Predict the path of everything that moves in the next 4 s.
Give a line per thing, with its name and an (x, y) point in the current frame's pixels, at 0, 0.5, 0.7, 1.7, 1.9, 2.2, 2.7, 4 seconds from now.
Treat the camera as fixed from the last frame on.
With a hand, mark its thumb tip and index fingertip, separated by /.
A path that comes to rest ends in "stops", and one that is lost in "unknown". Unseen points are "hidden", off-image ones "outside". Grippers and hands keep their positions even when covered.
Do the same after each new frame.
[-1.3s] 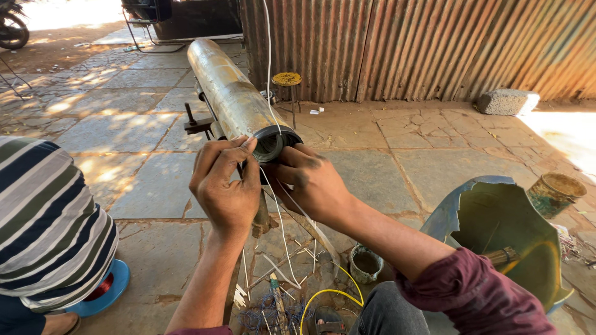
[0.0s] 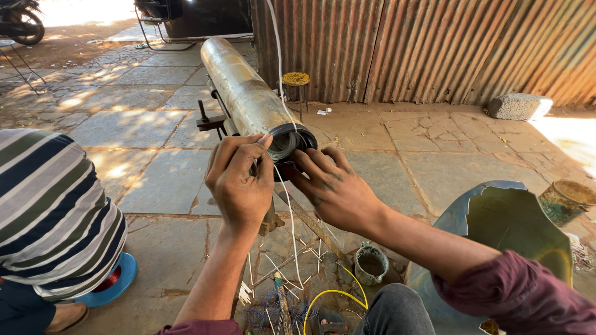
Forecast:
white plastic binding strip: (321, 226) (384, 230) (375, 200) (324, 215) (319, 218) (332, 210) (345, 210) (323, 207)
left hand: (267, 144)/(266, 146) (265, 147)/(265, 145) (265, 148)/(268, 141) (273, 179)/(262, 185) (266, 172)/(254, 186) (276, 169)/(262, 177) (275, 170)/(265, 177) (272, 172)/(263, 170)
right hand: (311, 189)/(289, 171) (342, 192)/(339, 189) (339, 234)/(335, 226) (292, 181)/(287, 165) (299, 180)/(289, 162) (304, 149)/(305, 140) (289, 152)/(287, 138) (283, 153)/(279, 138)

